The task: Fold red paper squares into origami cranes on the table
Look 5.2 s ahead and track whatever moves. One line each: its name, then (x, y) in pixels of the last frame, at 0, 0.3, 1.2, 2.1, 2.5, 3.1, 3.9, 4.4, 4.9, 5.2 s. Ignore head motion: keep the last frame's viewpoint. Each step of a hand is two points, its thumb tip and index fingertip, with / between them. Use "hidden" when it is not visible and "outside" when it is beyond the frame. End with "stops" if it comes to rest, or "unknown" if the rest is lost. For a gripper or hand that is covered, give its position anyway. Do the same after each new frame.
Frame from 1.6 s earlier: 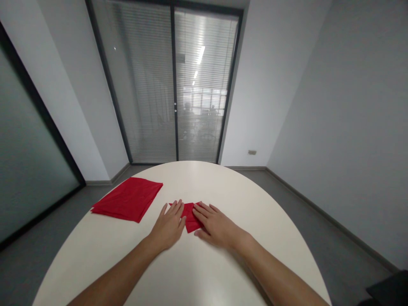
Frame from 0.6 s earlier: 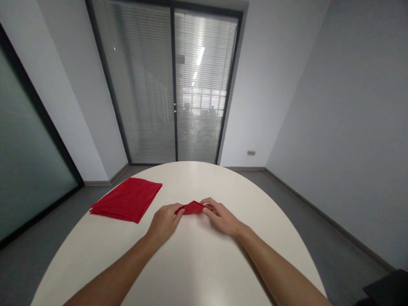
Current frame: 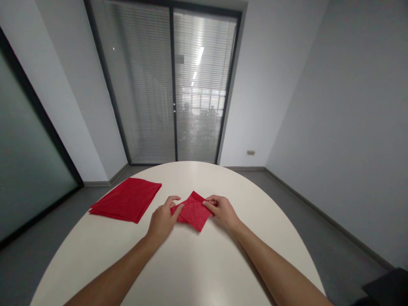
left hand: (180, 204)/(179, 201) (178, 205)/(179, 202) (187, 219)/(190, 207) (184, 221)/(193, 209) (186, 223)/(193, 216) (187, 219)/(189, 222) (190, 221)/(194, 221) (187, 220)/(192, 214) (186, 227)/(192, 215) (185, 231)/(194, 216)
right hand: (202, 202)/(203, 206) (203, 203)/(203, 208) (196, 222)/(197, 203) (198, 231)/(191, 213) (199, 222)/(196, 217) (202, 219)/(201, 220) (204, 217)/(198, 215) (205, 226)/(194, 221) stops

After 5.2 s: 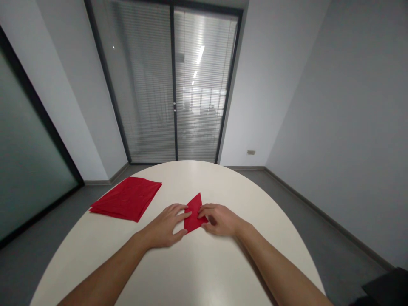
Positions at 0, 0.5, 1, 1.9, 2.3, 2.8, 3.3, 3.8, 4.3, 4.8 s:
left hand: (185, 231)/(194, 215) (186, 229)/(197, 217) (185, 230)/(193, 223) (190, 238)/(202, 224) (190, 237)/(201, 221) (186, 230)/(199, 216) (187, 233)/(200, 222) (188, 238)/(200, 231) (190, 235)/(199, 235) (189, 235)/(198, 236)
right hand: (206, 225)/(197, 221) (202, 219)/(199, 222) (201, 218)/(197, 215) (205, 213)/(198, 207) (202, 213)/(197, 210) (198, 224)/(197, 207) (201, 223)/(196, 209) (202, 217)/(197, 206) (204, 212)/(198, 206) (208, 208)/(202, 200)

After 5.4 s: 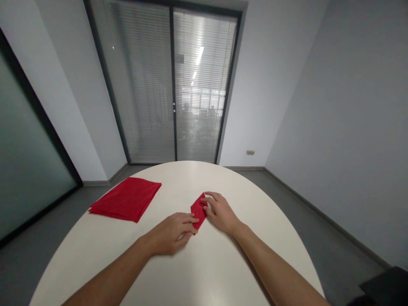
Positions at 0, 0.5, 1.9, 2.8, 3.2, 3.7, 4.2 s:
folded red origami paper: (199, 212) (199, 213) (193, 218) (193, 219) (194, 222) stops
left hand: (189, 234)/(198, 236) (189, 233)/(198, 235) (183, 218)/(193, 210) (181, 212)/(184, 212) (183, 214)/(183, 214) (186, 209)/(188, 214) (186, 213)/(187, 213)
right hand: (207, 207)/(201, 202) (204, 212)/(198, 207) (204, 221)/(197, 219) (204, 219)/(198, 211) (201, 213)/(200, 213) (202, 210)/(199, 206) (200, 208)/(198, 205)

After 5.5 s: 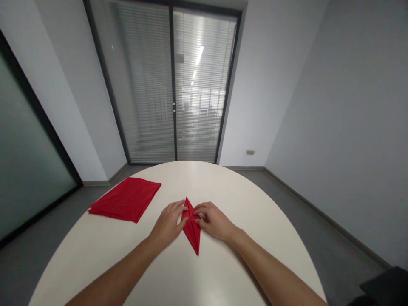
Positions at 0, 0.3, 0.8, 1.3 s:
folded red origami paper: (192, 225) (192, 226) (188, 217) (192, 213)
right hand: (197, 220)/(191, 216) (197, 220)/(190, 215) (185, 236)/(185, 212) (199, 224)/(192, 205)

